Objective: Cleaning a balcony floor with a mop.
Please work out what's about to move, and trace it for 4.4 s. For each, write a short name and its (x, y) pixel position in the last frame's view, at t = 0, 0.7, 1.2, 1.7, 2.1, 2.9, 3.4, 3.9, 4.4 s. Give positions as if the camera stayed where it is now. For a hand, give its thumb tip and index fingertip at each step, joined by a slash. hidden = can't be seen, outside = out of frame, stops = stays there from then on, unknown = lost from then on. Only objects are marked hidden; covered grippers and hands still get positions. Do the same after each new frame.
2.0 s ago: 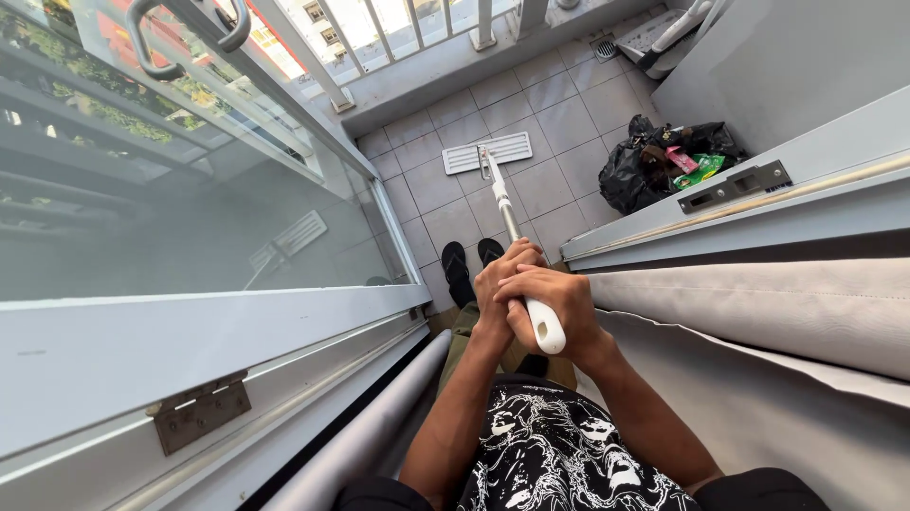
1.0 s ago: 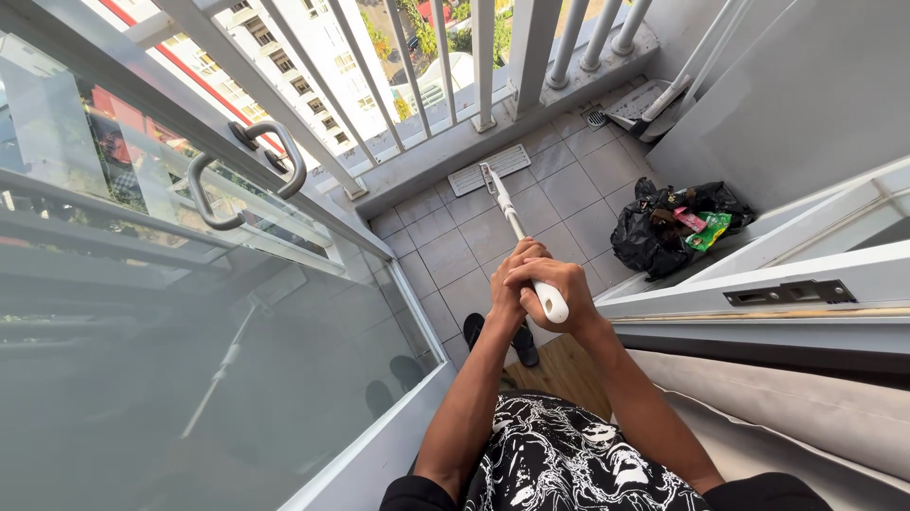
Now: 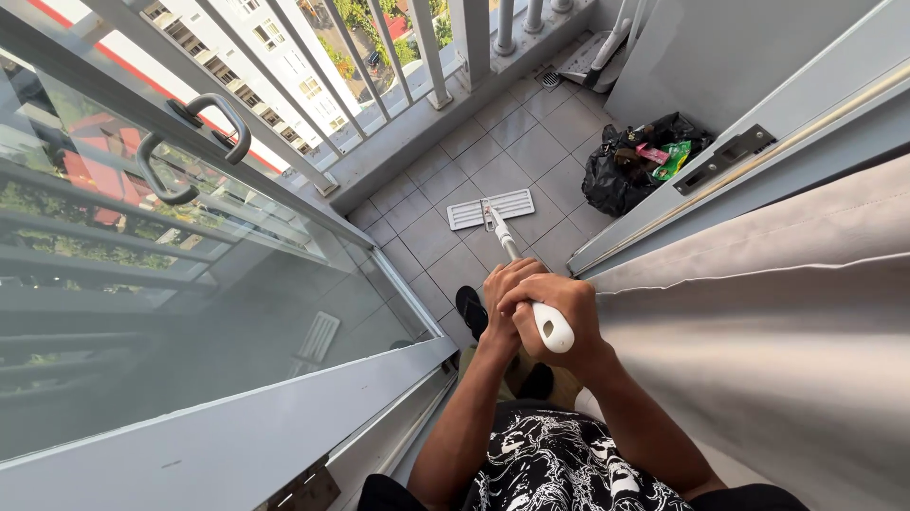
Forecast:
white flat mop: (503, 234) (494, 199) (493, 192) (490, 186) (492, 218) (488, 192) (491, 226) (494, 197) (493, 187)
left hand: (552, 291)/(541, 284) (527, 262)/(517, 234) (537, 257)/(535, 233) (526, 262)/(522, 243) (545, 280)/(530, 260) (530, 260)/(519, 259) (541, 275)/(526, 283) (537, 260)/(528, 265) (530, 259)/(522, 253)
right hand: (522, 304)/(510, 302) (501, 299)/(496, 255) (514, 274)/(486, 270) (509, 295)/(489, 274) (502, 305)/(492, 285) (515, 285)/(496, 262) (523, 293)/(496, 269) (498, 271)/(498, 244) (497, 280)/(502, 259)

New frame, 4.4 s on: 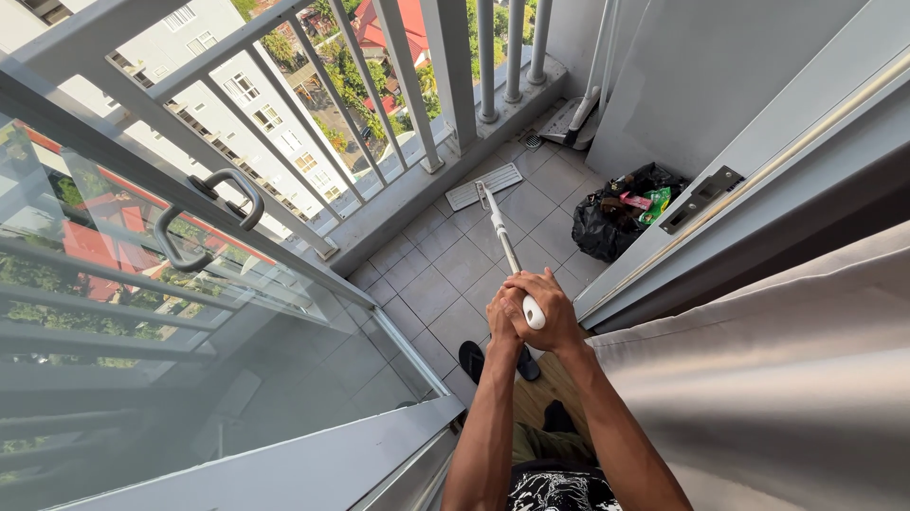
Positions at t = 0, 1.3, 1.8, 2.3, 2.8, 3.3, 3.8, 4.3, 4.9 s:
white flat mop: (498, 223) (511, 229) (517, 260) (515, 233) (507, 218) (517, 254) (514, 225) (517, 211) (520, 235)
left hand: (535, 290)/(528, 286) (540, 307)/(526, 277) (569, 325)/(553, 301) (546, 290)/(532, 260) (535, 294)/(520, 267) (556, 311)/(543, 291) (543, 285)/(533, 262) (540, 272)/(533, 250) (544, 289)/(540, 277)
right hand: (504, 305)/(508, 286) (513, 307)/(516, 289) (518, 326)/(529, 304) (508, 293)/(510, 278) (507, 290)/(508, 276) (515, 307)/(519, 293) (509, 286)/(511, 270) (515, 269)/(517, 252) (515, 290)/(524, 274)

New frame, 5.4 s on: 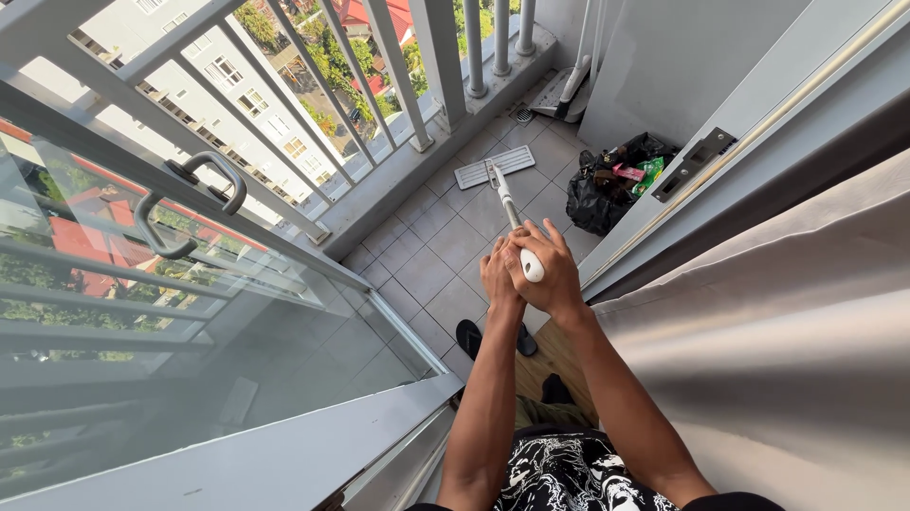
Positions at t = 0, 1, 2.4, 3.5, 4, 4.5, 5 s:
white flat mop: (505, 194) (498, 246) (504, 226) (500, 193) (498, 218) (497, 225) (497, 192)
left hand: (530, 252)/(522, 237) (539, 290)/(520, 296) (541, 263)/(529, 254) (523, 269)/(511, 246) (530, 260)/(523, 244) (531, 258)/(521, 263) (522, 246)/(512, 228)
right hand: (506, 255)/(512, 241) (503, 292)/(516, 263) (506, 258)/(514, 243) (500, 267)/(500, 247) (504, 257)/(511, 236) (501, 254)/(508, 239) (491, 250)/(512, 218)

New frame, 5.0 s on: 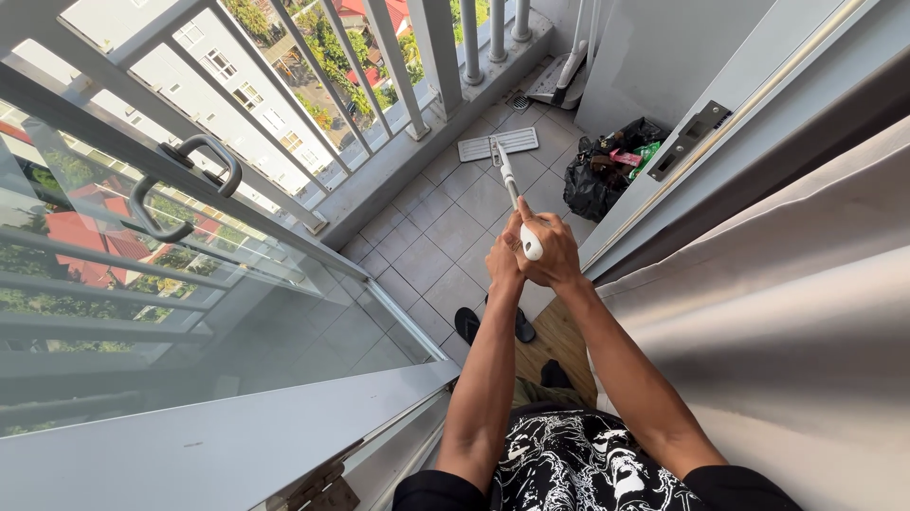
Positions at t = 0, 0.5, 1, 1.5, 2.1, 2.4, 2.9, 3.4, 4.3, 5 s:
white flat mop: (508, 175) (513, 193) (516, 198) (511, 165) (514, 187) (515, 191) (510, 176) (515, 174) (525, 171) (526, 192)
left hand: (532, 230)/(522, 212) (548, 236)/(535, 226) (551, 221)/(542, 218) (528, 226)/(521, 218) (545, 227)/(533, 218) (544, 228)/(534, 224) (530, 230)/(522, 218) (529, 235)/(519, 234) (544, 229)/(537, 214) (551, 246)/(537, 250)
right hand: (502, 235)/(523, 202) (511, 230)/(531, 184) (509, 222)/(527, 158) (497, 230)/(516, 188) (506, 223)/(527, 178) (505, 222)/(522, 177) (498, 227)/(513, 188) (502, 234)/(513, 205) (517, 226)/(523, 196) (522, 240)/(537, 217)

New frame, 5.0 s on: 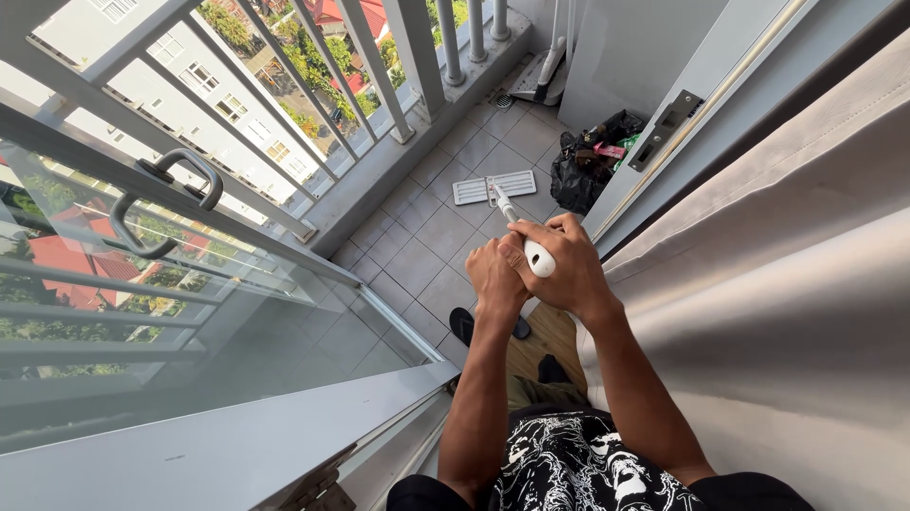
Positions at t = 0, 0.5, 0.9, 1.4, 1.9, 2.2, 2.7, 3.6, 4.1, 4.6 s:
white flat mop: (503, 203) (504, 192) (502, 179) (509, 204) (511, 201) (505, 189) (496, 168) (508, 209) (504, 193) (501, 180)
left hand: (532, 255)/(518, 259) (535, 246)/(521, 245) (519, 244)/(512, 241) (544, 246)/(526, 248) (542, 243)/(527, 246) (531, 241)/(516, 210) (542, 231)/(531, 183) (582, 229)/(608, 214) (555, 233)/(573, 227) (540, 240)/(541, 235)
right hand: (500, 253)/(515, 227) (504, 245)/(511, 223) (495, 252)/(504, 225) (507, 249)/(522, 228) (505, 247)/(513, 226) (499, 238)/(503, 216) (506, 230)/(510, 211) (506, 261)/(528, 226) (508, 254)/(497, 220) (507, 255)/(504, 224)

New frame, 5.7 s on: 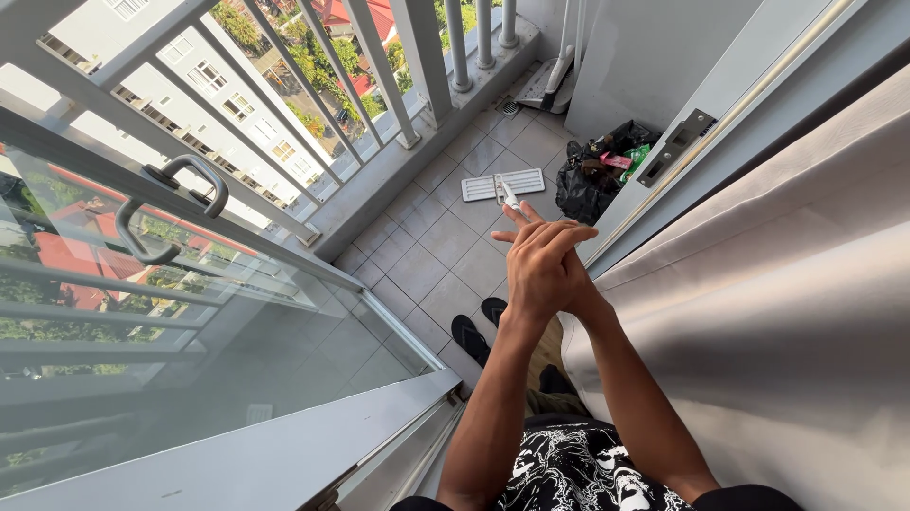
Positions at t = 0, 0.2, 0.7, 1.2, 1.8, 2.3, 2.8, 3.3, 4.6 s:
white flat mop: (510, 199) (508, 183) (507, 176) (491, 223) (479, 177) (482, 191) (488, 212) (481, 167) (489, 193)
left hand: (569, 236)/(588, 230) (555, 230)/(566, 222) (555, 234)/(567, 222) (575, 271)/(607, 256) (523, 244)/(538, 240) (531, 264)/(550, 256) (557, 275)/(579, 266) (527, 220)/(540, 216) (552, 245)/(561, 238)
right hand: (513, 266)/(493, 233) (504, 255)/(504, 218) (514, 258)/(519, 235) (517, 288)/(500, 257) (492, 259)/(496, 226) (508, 278)/(511, 267) (526, 290)/(523, 264) (505, 252)/(511, 236) (507, 272)/(504, 230)

